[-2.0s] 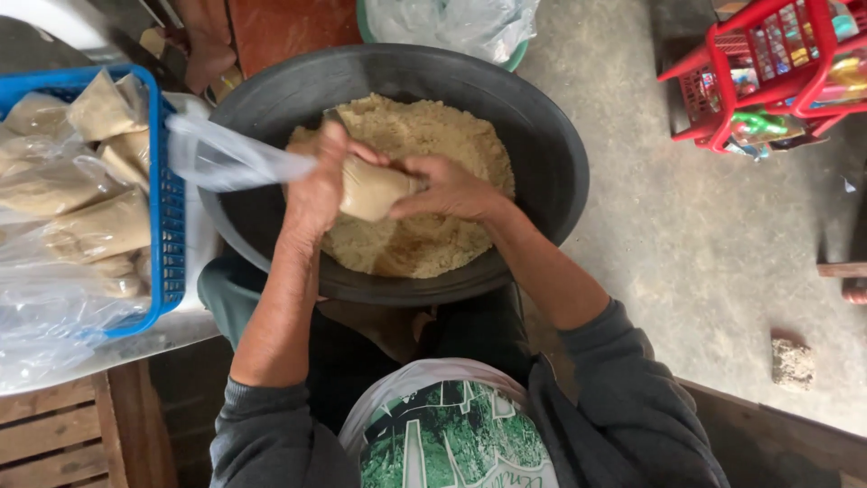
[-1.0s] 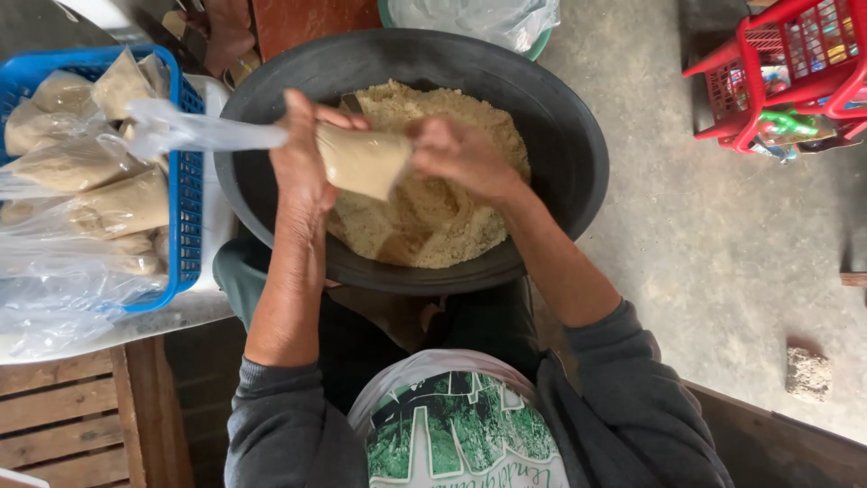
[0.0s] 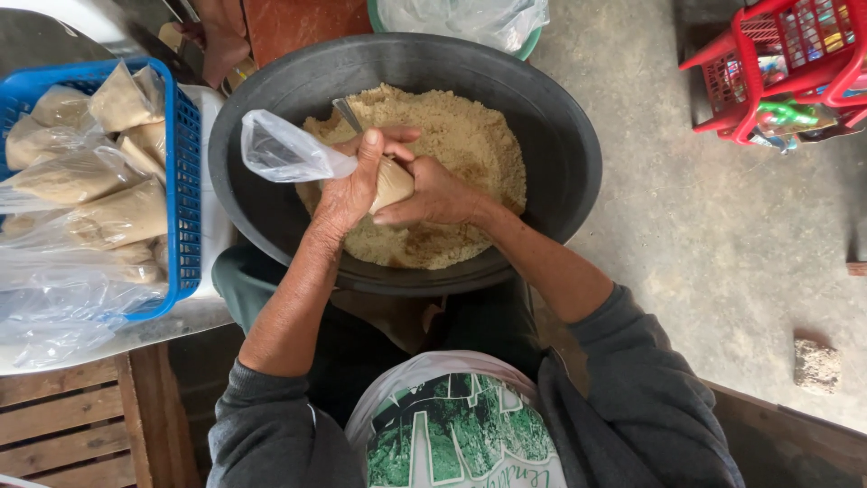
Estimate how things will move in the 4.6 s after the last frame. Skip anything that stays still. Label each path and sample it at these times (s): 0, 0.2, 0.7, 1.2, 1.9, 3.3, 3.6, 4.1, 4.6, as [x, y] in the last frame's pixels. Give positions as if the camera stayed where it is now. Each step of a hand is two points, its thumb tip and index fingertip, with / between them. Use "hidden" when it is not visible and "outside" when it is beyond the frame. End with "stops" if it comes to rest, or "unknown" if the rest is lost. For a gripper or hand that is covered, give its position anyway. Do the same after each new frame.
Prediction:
clear plastic bag filled with brown sugar: [385, 180] [384, 178] [342, 58] outside outside outside outside outside outside
clear plastic bag: hidden hidden hidden hidden hidden hidden outside outside [405, 116]
bunch of crumpled clear plastic bags: [471, 19] [471, 19] [471, 19] [471, 19] [494, 2] outside outside outside outside
left hand: [379, 127]/[418, 149] [384, 119]/[417, 135] [291, 40]/[349, 76] outside outside outside outside outside [373, 138]/[375, 129]
right hand: [376, 232]/[368, 193] [377, 220]/[374, 182] [439, 25]/outside outside [419, 32]/[407, 5] outside outside outside [464, 147]/[467, 111]

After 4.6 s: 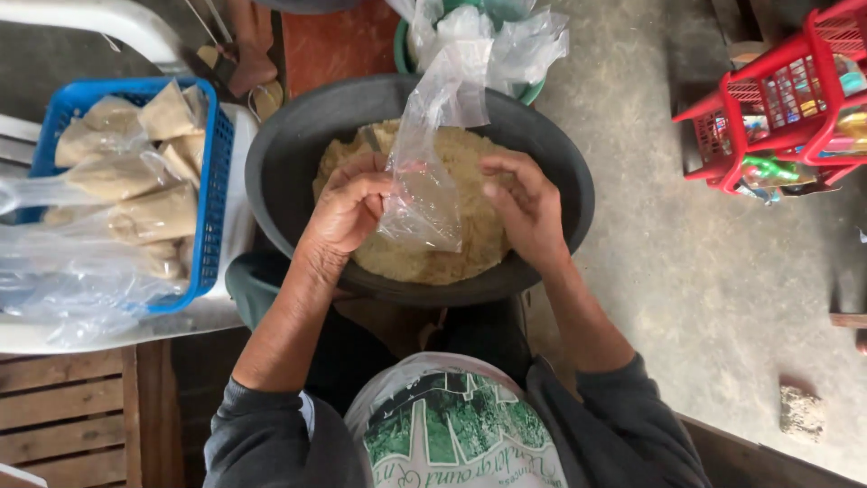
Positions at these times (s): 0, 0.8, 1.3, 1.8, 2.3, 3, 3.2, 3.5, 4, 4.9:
clear plastic bag: [424, 163] [412, 196] [408, 238] [402, 238] [409, 244] [421, 197] [373, 200] [466, 214] [395, 204] [411, 214]
left hand: [396, 180]/[397, 172] [394, 237]/[400, 216] [395, 250]/[396, 241] [383, 250]/[389, 244] [406, 241]/[411, 237] [421, 240]/[420, 234] [428, 254]/[425, 250] [399, 224]/[386, 227] [393, 225]/[383, 226] [413, 235]/[396, 231]
right hand: [474, 192]/[478, 162] [441, 245]/[440, 235] [436, 268]/[429, 256] [441, 248]/[439, 242] [446, 232]/[445, 224] [449, 238]/[462, 236] [459, 225]/[452, 212] [421, 274]/[422, 268] [406, 260]/[418, 233] [419, 260]/[425, 250]

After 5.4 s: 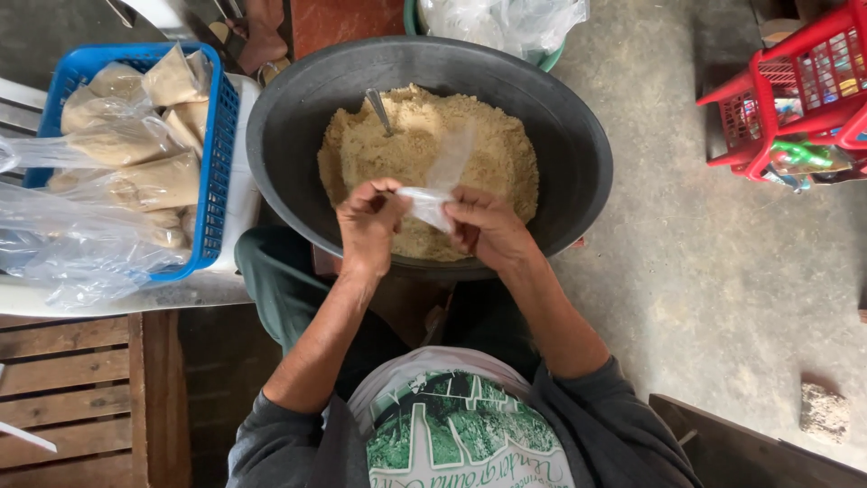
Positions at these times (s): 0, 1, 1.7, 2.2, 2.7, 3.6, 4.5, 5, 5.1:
clear plastic bag: [439, 187] [441, 211] [442, 182] [406, 138] [413, 125] [437, 117] [432, 111] [453, 112] [452, 114]
left hand: [417, 199]/[407, 192] [428, 218]/[427, 217] [427, 189]/[414, 172] [382, 130]/[367, 129] [362, 94]/[361, 117] [426, 134]/[420, 111] [460, 145]/[447, 128] [418, 141]/[443, 109] [416, 135]/[434, 107]
right hand: [444, 202]/[443, 207] [459, 188]/[454, 183] [459, 159]/[457, 149] [458, 151]/[453, 151] [473, 112]/[477, 110] [463, 133]/[458, 138] [481, 120]/[468, 99] [487, 121]/[477, 93] [488, 122]/[477, 93]

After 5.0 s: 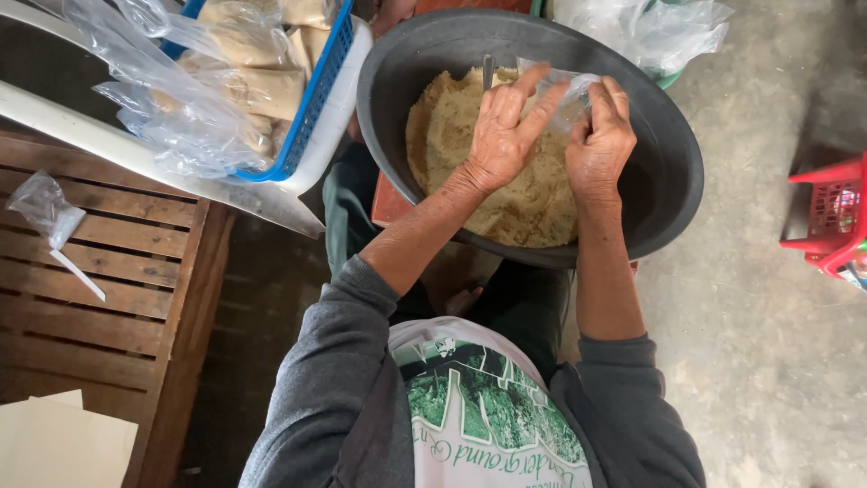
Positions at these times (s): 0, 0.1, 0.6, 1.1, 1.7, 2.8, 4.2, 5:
clear plastic bag: [565, 95] [564, 96] [558, 97] [546, 90] [538, 92] [633, 64] [644, 65] [659, 60]
metal spoon: [488, 73] [488, 73] [488, 73] [488, 73] [488, 73] [531, 100] [551, 100] [539, 94]
left hand: [523, 113]/[561, 86] [524, 106]/[554, 80] [515, 107]/[553, 76] [566, 127]/[544, 130] [541, 126]/[543, 115] [541, 100]/[530, 102] [536, 58]/[533, 60] [538, 60]/[533, 59]
right hand: [592, 115]/[593, 84] [593, 116]/[593, 84] [588, 119]/[584, 85] [574, 125]/[573, 96] [557, 123]/[559, 93] [676, 86]/[679, 52] [678, 82]/[693, 56] [687, 82]/[715, 51]

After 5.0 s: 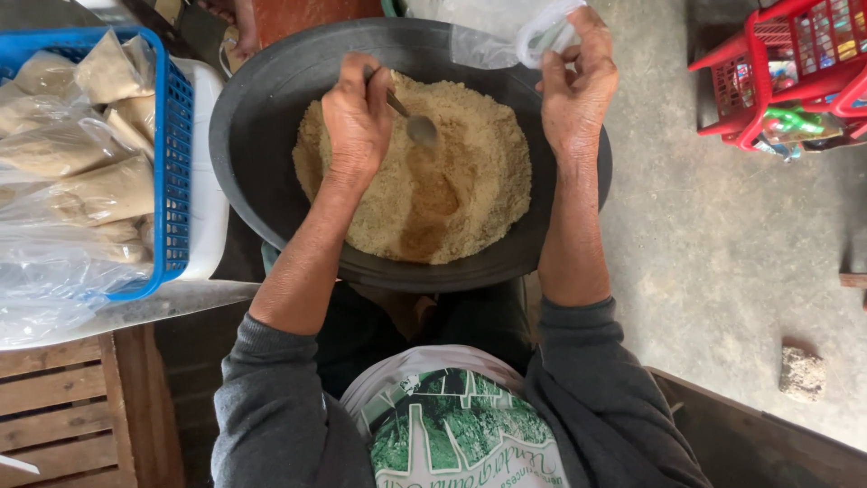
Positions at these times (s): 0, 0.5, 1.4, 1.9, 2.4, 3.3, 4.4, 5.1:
clear plastic bag: [515, 38] [518, 34] [526, 47] [514, 48] [490, 70] [458, 139] [473, 123] [494, 84]
metal spoon: [404, 113] [400, 122] [383, 94] [408, 125] [399, 127] [429, 98] hidden [380, 91]
left hand: [389, 74]/[382, 75] [386, 72]/[375, 73] [358, 68]/[347, 50] [391, 89]/[391, 101] [355, 79]/[360, 91] [397, 20]/[401, 37] outside [341, 43]/[337, 38]
right hand: [552, 53]/[568, 15] [554, 54]/[572, 19] [559, 58]/[570, 12] [553, 60]/[557, 13] [525, 91]/[498, 44] [482, 138]/[458, 111] [497, 124]/[479, 93] [524, 98]/[507, 55]

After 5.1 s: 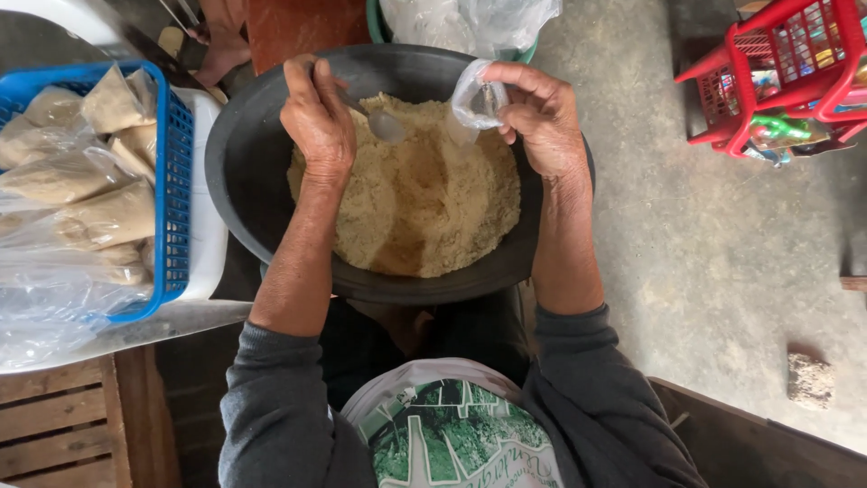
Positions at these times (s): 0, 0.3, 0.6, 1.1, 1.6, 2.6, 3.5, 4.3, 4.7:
metal spoon: [366, 114] [376, 119] [397, 133] [398, 121] [363, 135] [364, 145] [371, 121] [371, 144] [365, 142]
left hand: [328, 71]/[324, 66] [359, 78]/[348, 79] [386, 89]/[374, 84] [374, 84]/[370, 81] [342, 72]/[334, 74] [336, 76]/[329, 80] [354, 81]/[349, 78] [349, 82]/[345, 82] [339, 79]/[332, 80]

